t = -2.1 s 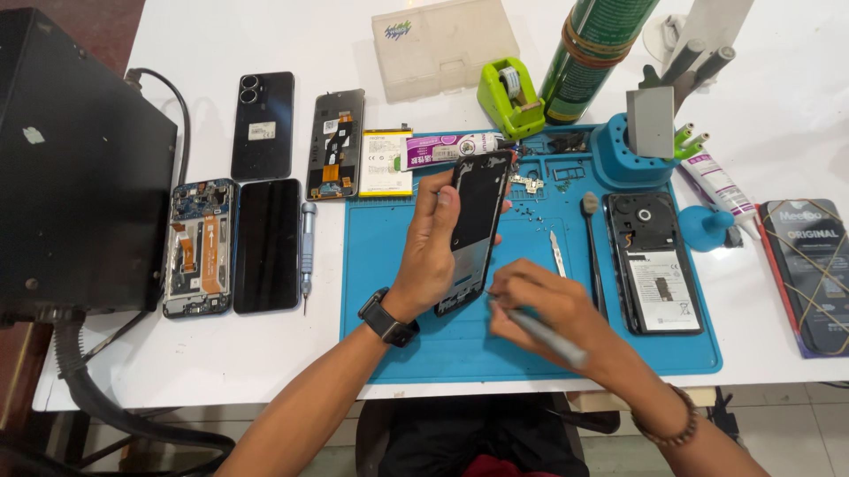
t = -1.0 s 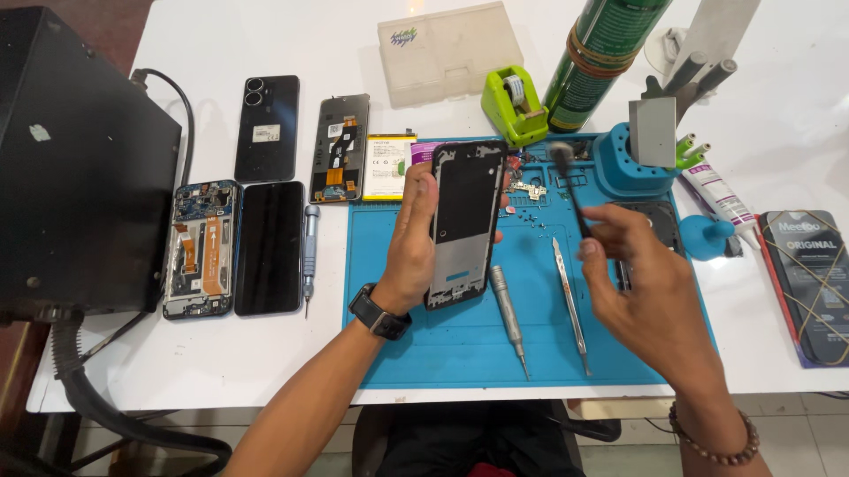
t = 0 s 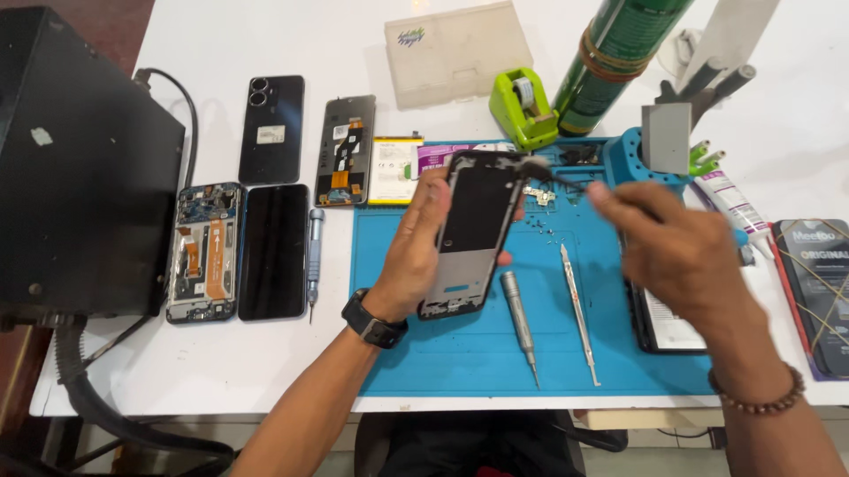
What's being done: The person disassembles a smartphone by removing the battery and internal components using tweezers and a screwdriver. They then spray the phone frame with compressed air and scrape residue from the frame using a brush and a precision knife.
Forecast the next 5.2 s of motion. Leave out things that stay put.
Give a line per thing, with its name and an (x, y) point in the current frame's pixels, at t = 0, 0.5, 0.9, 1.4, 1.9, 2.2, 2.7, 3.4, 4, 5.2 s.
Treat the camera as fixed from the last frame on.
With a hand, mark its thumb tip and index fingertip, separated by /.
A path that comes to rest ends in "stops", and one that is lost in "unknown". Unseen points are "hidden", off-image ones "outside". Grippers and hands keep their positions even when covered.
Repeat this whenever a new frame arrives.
black and silver phone frame: (471, 235) (471, 232) (473, 231) (480, 242) (477, 233) (482, 237) (484, 237) (484, 239) (486, 238) (491, 234)
black cleaning brush: (594, 192) (585, 209) (594, 175) (552, 191) (584, 187) (579, 187) (583, 185) (559, 190) (562, 185) (560, 196)
left hand: (440, 188)/(480, 179) (434, 184)/(467, 172) (437, 181)/(477, 171) (470, 211)/(491, 186) (448, 194)/(473, 174) (462, 207)/(488, 186) (466, 214)/(491, 188) (467, 213)/(493, 190) (467, 215)/(491, 191) (474, 220)/(498, 194)
right hand: (627, 229)/(587, 207) (610, 239)/(571, 210) (539, 198)/(542, 190) (528, 185)/(542, 189) (536, 206)/(538, 202) (529, 192)/(529, 192) (540, 190)/(529, 197) (524, 199)/(522, 195) (535, 195)/(525, 191) (530, 203)/(529, 199)

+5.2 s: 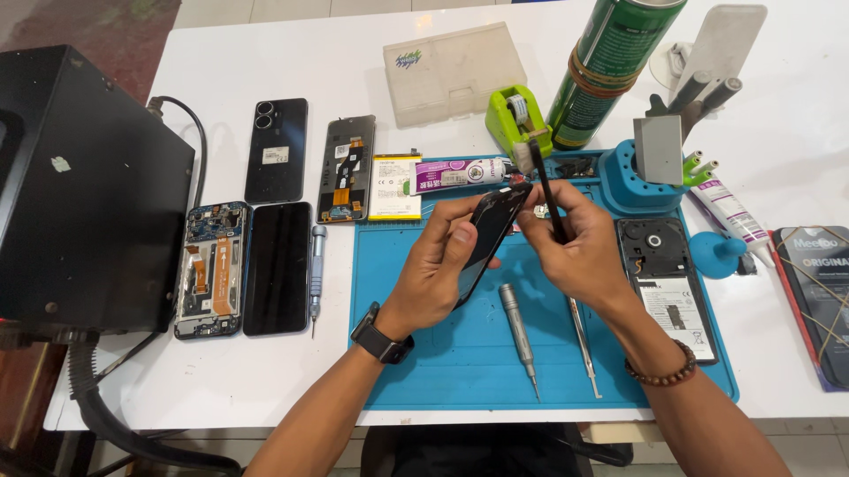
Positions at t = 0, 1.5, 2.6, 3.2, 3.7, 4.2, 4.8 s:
black and silver phone frame: (486, 244) (483, 243) (471, 240) (459, 239) (463, 234) (495, 196) (471, 201)
black cleaning brush: (552, 205) (556, 200) (632, 283) (625, 298) (628, 298) (596, 301) (570, 292)
left hand: (467, 231)/(490, 204) (465, 225)/(490, 201) (444, 204)/(469, 186) (420, 193)/(458, 191) (426, 187)/(471, 178) (456, 136)/(516, 133) (418, 137)/(511, 150)
right hand: (524, 212)/(523, 209) (524, 211)/(525, 207) (637, 307)/(636, 278) (570, 335)/(573, 321) (617, 319)/(638, 310) (600, 319)/(610, 294) (593, 325)/(579, 315)

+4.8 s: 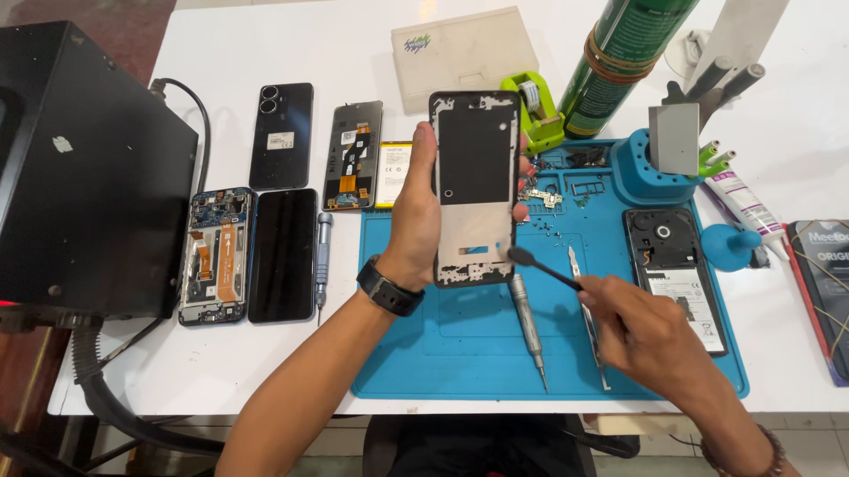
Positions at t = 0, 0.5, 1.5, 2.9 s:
black and silver phone frame: (475, 188) (478, 193) (493, 216) (479, 212)
black cleaning brush: (573, 284) (574, 300) (517, 282) (546, 299)
left hand: (420, 120)/(517, 135) (419, 130)/(512, 124) (448, 157)/(517, 153) (442, 150)/(510, 149)
right hand: (595, 317)/(581, 307) (599, 322)/(586, 307) (552, 304)/(540, 293) (577, 300)/(558, 285)

